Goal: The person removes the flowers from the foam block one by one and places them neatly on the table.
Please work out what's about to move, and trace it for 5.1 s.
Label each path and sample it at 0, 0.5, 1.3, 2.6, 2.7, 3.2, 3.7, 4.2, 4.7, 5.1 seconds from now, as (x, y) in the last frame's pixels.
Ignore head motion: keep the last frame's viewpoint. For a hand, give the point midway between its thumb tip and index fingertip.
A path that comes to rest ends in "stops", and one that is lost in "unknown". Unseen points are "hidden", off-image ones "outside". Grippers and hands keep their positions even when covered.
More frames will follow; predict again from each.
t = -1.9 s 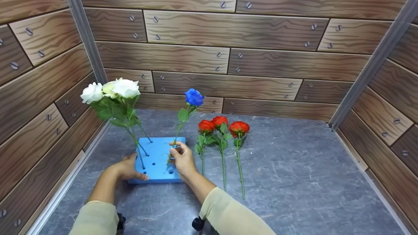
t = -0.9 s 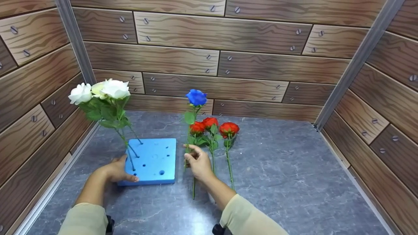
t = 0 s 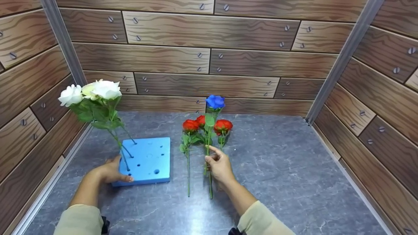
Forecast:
blue rose: (210, 127) (223, 131) (240, 144) (244, 149) stops
right hand: (213, 153) (227, 157) (246, 167) (250, 171) (250, 171) (249, 170) (250, 167) (235, 157) (203, 151) (177, 149)

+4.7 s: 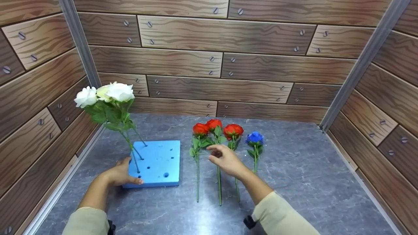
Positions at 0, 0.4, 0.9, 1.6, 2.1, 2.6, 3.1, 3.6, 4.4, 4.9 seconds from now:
white rose: (123, 122) (123, 122) (123, 122) (123, 122) (125, 122) (132, 124) (151, 125) (157, 123) (173, 115) (181, 116)
right hand: (213, 155) (186, 153) (157, 157) (147, 160) (143, 164) (145, 166) (146, 166) (148, 163) (157, 152) (163, 151)

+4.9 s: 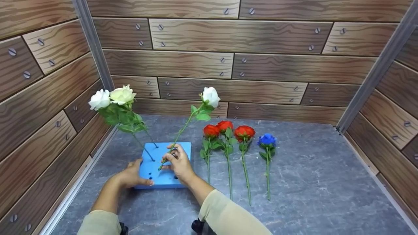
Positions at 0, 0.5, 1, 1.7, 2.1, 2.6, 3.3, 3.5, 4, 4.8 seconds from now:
white rose: (191, 117) (194, 114) (197, 114) (216, 115) (230, 119) (246, 124) (271, 136) (277, 138) (289, 149) (285, 161)
right hand: (174, 152) (183, 154) (191, 156) (214, 156) (228, 161) (245, 164) (271, 173) (278, 175) (292, 181) (296, 188)

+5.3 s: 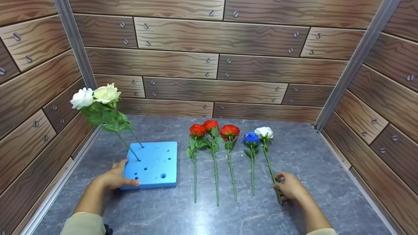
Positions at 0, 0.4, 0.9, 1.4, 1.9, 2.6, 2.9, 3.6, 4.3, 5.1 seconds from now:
white rose with leafy stem: (108, 123) (108, 123) (108, 123) (108, 123) (108, 123) (108, 123) (108, 123) (108, 123) (113, 130) (106, 139)
right hand: (278, 183) (278, 183) (269, 172) (234, 154) (196, 144) (162, 144) (149, 149) (141, 156) stops

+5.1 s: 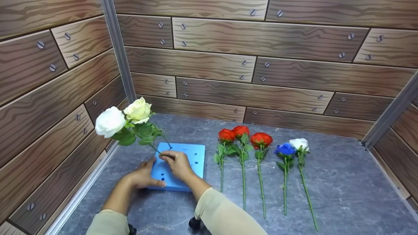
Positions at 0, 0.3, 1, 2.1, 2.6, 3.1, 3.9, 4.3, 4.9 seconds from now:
white rose with leafy stem: (137, 138) (134, 141) (132, 149) (180, 106) (191, 114) (208, 119) (231, 123) (241, 127) (262, 134)
right hand: (168, 158) (168, 158) (167, 160) (184, 153) (194, 156) (209, 158) (233, 166) (244, 169) (266, 176)

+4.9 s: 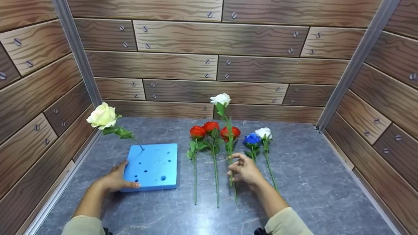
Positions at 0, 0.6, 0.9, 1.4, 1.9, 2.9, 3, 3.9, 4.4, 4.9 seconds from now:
white rose with leafy stem: (228, 127) (256, 129) (266, 133) (283, 141) (293, 155) (290, 157) (290, 157) (286, 153) stops
right hand: (235, 164) (261, 166) (271, 169) (288, 177) (302, 183) (301, 185) (300, 185) (278, 161) (238, 146) (205, 140)

